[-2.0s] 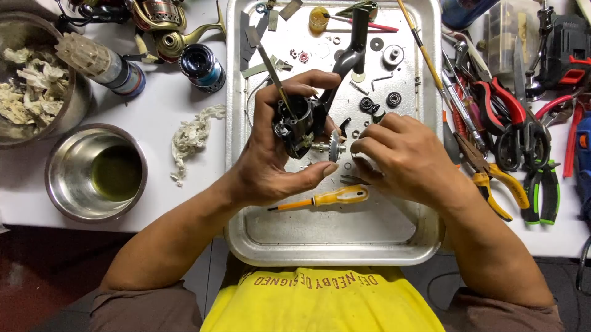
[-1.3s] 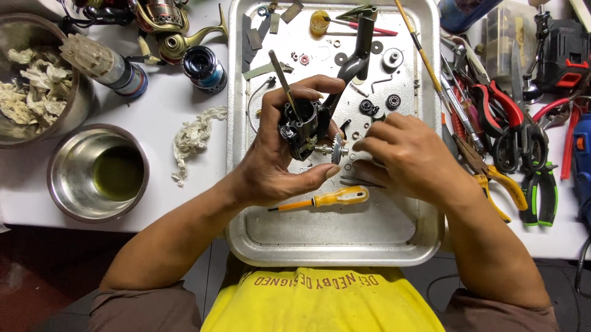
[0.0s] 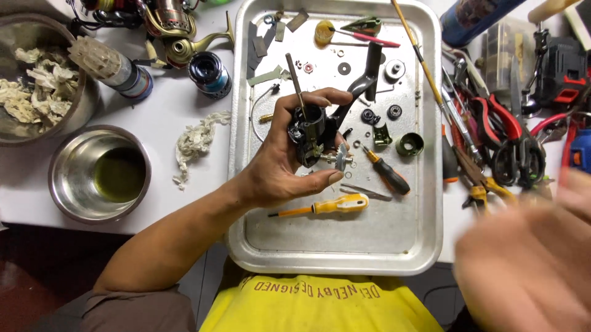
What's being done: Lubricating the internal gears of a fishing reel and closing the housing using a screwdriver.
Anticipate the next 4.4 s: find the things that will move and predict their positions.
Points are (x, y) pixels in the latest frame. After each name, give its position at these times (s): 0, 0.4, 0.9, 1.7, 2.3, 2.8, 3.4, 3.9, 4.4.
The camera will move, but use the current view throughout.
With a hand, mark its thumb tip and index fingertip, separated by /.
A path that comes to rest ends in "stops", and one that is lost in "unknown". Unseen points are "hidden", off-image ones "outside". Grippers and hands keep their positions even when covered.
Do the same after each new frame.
silver drive gear with shaft: (341, 159) (347, 155) (331, 164) (347, 175) (369, 163) (374, 157) (379, 163) (391, 156) (386, 156)
left hand: (338, 171)/(327, 105) (336, 172)/(319, 106) (334, 171)/(320, 101) (334, 184)/(332, 113) (326, 178)/(323, 110) (327, 178)/(323, 109) (327, 176)/(324, 109) (328, 174)/(324, 106) (321, 172)/(320, 104)
right hand: (565, 328)/(557, 222) outside (421, 153)/(441, 124) (342, 185)/(354, 147) (387, 176)/(372, 138) (395, 167)/(378, 131) (399, 168)/(377, 139) (410, 159)/(386, 135) (403, 163)/(385, 137)

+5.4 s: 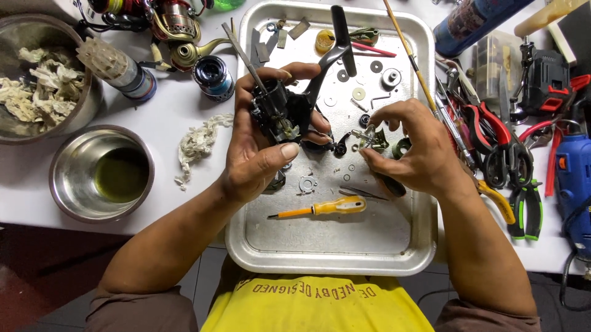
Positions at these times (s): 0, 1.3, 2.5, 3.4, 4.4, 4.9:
black fishing reel body: (281, 113) (164, 70) (177, 86) (168, 94) (234, 97) (229, 93)
silver drive gear with shaft: (369, 138) (340, 108) (337, 112) stops
crumpled white rag: (197, 143) hidden hidden (425, 133) (457, 193) hidden
left hand: (293, 150)/(283, 84) (176, 105)/(144, 16) (131, 105)/(175, 33) (109, 112)/(160, 38) (195, 71)/(239, 57) (183, 67)/(233, 56)
right hand: (365, 150)/(376, 118) (323, 112)/(327, 73) (190, 130)/(204, 137) (447, 121)/(451, 111) (433, 117)/(437, 96) (370, 51)/(373, 42)

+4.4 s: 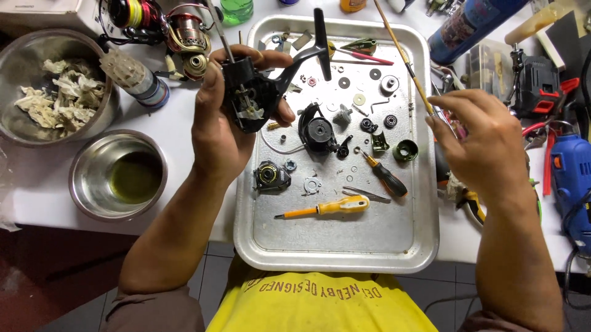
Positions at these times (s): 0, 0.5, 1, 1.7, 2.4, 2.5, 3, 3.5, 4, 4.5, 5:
black fishing reel body: (249, 96) (245, 93) (254, 105) (306, 136) (307, 142) (308, 143) (309, 139) (315, 137) (318, 142) (315, 142) (310, 142)
pink-handled grease brush: (364, 56) (357, 53) (372, 74) (435, 162) (386, 160) (387, 161) (394, 166) (387, 172) (394, 136) (386, 162) (407, 119)
left hand: (217, 72)/(253, 62) (206, 68)/(248, 60) (230, 87)/(262, 72) (282, 127)/(308, 106) (284, 124)/(313, 108) (287, 125)/(313, 109) (297, 141)/(319, 115) (306, 154)/(326, 121) (308, 151)/(332, 126) (304, 154)/(328, 125) (296, 153)/(325, 129)
right hand: (430, 118)/(433, 98) (369, 59)/(372, 50) (378, 45)/(381, 39) (403, 176)/(399, 149) (371, 161)/(365, 148) (366, 162)/(361, 150) (369, 172)/(373, 161) (363, 170)/(362, 157) (373, 148)/(376, 160) (361, 161)/(363, 151) (414, 135)/(405, 125)

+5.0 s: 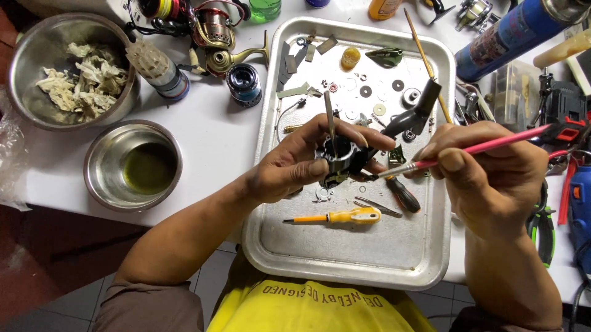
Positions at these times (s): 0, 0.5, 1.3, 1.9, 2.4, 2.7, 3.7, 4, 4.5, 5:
black fishing reel body: (341, 158) (300, 110) (282, 99) (298, 107) (308, 111) (327, 124) (321, 121) (319, 119) (317, 118) (326, 121)
pink-handled grease brush: (462, 152) (526, 122) (381, 60) (380, 69) (393, 77) stops
yellow screwdriver: (341, 217) (341, 217) (341, 217) (341, 217) (341, 217) (341, 217) (341, 217) (341, 217) (341, 217) (419, 168)
left hand: (327, 168)/(358, 145) (277, 106)/(303, 78) (250, 97)/(284, 64) (272, 104)/(303, 74) (283, 99)/(315, 79) (309, 114)/(335, 92) (304, 105)/(333, 95) (300, 100)/(326, 92) (298, 96)/(326, 90) (311, 109)/(344, 94)
right hand: (447, 159)/(437, 147) (525, 138)/(511, 114) (391, 65)/(386, 58) (398, 71)/(388, 74) (425, 74)/(425, 83) (429, 126)/(433, 121) (386, 178)/(386, 162) (359, 217)/(366, 201) (358, 232)/(355, 210) (422, 184)/(425, 161)

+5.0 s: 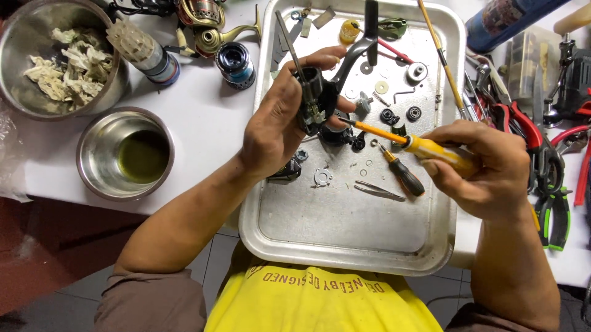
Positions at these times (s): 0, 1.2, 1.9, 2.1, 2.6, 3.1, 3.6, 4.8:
black fishing reel body: (316, 99) (325, 106) (330, 107) (330, 106) (331, 110) (329, 109) stops
yellow screwdriver: (420, 148) (399, 151) (396, 156) (397, 158) (407, 154) (407, 150) (408, 148) (400, 150)
left hand: (297, 86)/(335, 67) (315, 103)/(344, 81) (323, 102)/(346, 76) (321, 99)/(347, 86) (322, 94)/(350, 88) (320, 91)/(348, 84) (319, 91)/(346, 85) (316, 90)/(343, 84)
right hand: (424, 166)/(427, 140) (400, 161)/(413, 142) (391, 170)/(391, 155) (396, 177)/(399, 158) (423, 188)/(444, 144) (420, 184)/(451, 125) (450, 171)/(442, 123) (438, 175)/(430, 131)

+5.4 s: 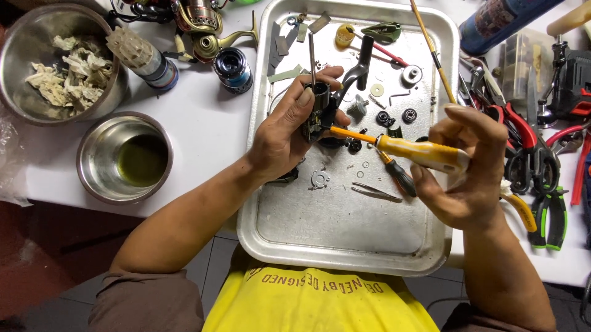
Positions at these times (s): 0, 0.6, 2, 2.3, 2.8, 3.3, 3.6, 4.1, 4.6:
black fishing reel body: (320, 109) (318, 107) (313, 102) (313, 101) (311, 101) stops
yellow screwdriver: (395, 147) (396, 138) (392, 131) stops
left hand: (310, 94)/(336, 87) (308, 98)/(333, 84) (310, 105)/(320, 56) (310, 104)/(319, 56) (308, 102)/(320, 59) (302, 95)/(322, 70) (300, 94)/(322, 73) (300, 94)/(322, 66) (300, 93)/(322, 75)
right hand: (415, 166)/(450, 114) (445, 143)/(434, 108) (448, 116)/(410, 111) (436, 120)/(411, 108) (419, 132)/(415, 107) (408, 145)/(419, 123) (426, 135)/(422, 104) (435, 129)/(418, 99) (413, 143)/(422, 102)

